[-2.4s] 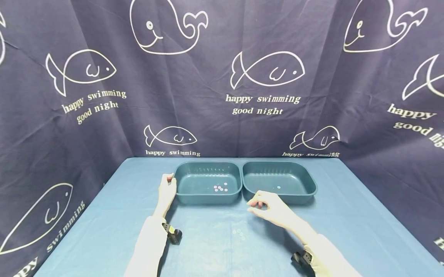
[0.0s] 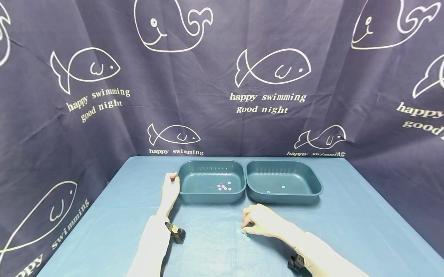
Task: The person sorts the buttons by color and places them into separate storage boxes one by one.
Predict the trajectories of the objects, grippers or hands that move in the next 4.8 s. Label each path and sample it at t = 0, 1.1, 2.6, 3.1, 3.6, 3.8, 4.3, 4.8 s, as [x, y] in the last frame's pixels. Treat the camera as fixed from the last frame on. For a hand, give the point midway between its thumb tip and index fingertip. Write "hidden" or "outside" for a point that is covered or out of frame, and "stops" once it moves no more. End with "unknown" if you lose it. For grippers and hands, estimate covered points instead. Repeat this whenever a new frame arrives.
small turquoise button: [243, 229] [243, 226] [243, 221] [250, 203] [257, 191] [260, 188] [265, 182] [269, 180]
right hand: [246, 232] [248, 227] [248, 223] [256, 206] [263, 194] [266, 190] [270, 184] [275, 182]

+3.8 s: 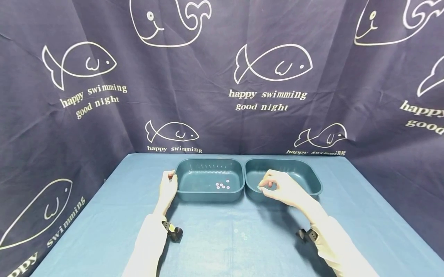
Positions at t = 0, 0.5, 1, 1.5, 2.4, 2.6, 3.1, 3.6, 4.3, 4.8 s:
small turquoise button: [259, 188] [264, 181] [268, 179] [272, 179] [272, 187] stops
right hand: [264, 190] [269, 184] [274, 181] [277, 180] [279, 180] [279, 181] [278, 180] [269, 188] [254, 209] [244, 221]

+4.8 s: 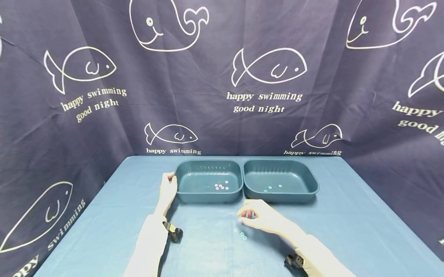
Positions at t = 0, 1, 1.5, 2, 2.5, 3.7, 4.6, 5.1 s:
small turquoise button: [234, 230] [234, 230] [235, 230] [235, 230] [233, 226] [247, 199] [258, 185] [262, 182]
right hand: [243, 220] [239, 231] [240, 234] [241, 233] [239, 228] [252, 202] [263, 186] [268, 184]

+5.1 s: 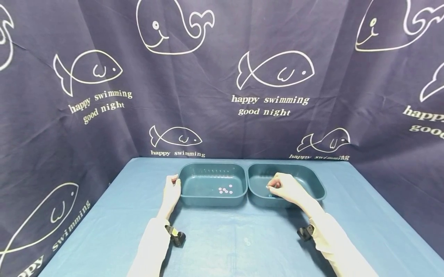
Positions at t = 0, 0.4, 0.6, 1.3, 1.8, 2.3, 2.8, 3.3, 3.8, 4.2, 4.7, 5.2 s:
right hand: [273, 189] [275, 189] [276, 189] [277, 188] [275, 188] [267, 194] [258, 207] [253, 216] [249, 223] [249, 232] [252, 238] [250, 241]

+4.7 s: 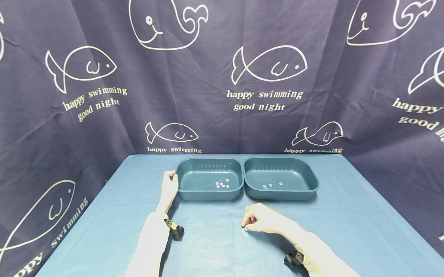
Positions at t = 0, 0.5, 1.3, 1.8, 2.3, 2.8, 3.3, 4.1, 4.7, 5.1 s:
small turquoise button: [243, 231] [243, 231] [242, 229] [241, 221] [243, 210] [248, 198] [256, 188] [267, 181] [273, 178] [275, 178]
right hand: [249, 230] [247, 233] [248, 232] [246, 223] [249, 212] [255, 200] [262, 191] [272, 184] [279, 181] [281, 180]

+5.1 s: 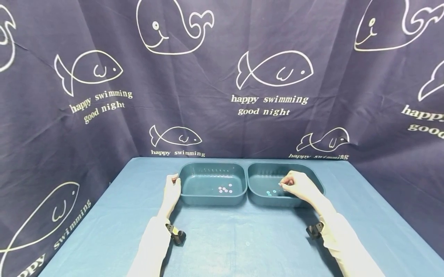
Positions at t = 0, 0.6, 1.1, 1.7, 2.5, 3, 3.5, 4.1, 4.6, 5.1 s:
right hand: [285, 186] [287, 184] [287, 185] [287, 185] [272, 192] [264, 208] [255, 222] [250, 235] [252, 245] [251, 245]

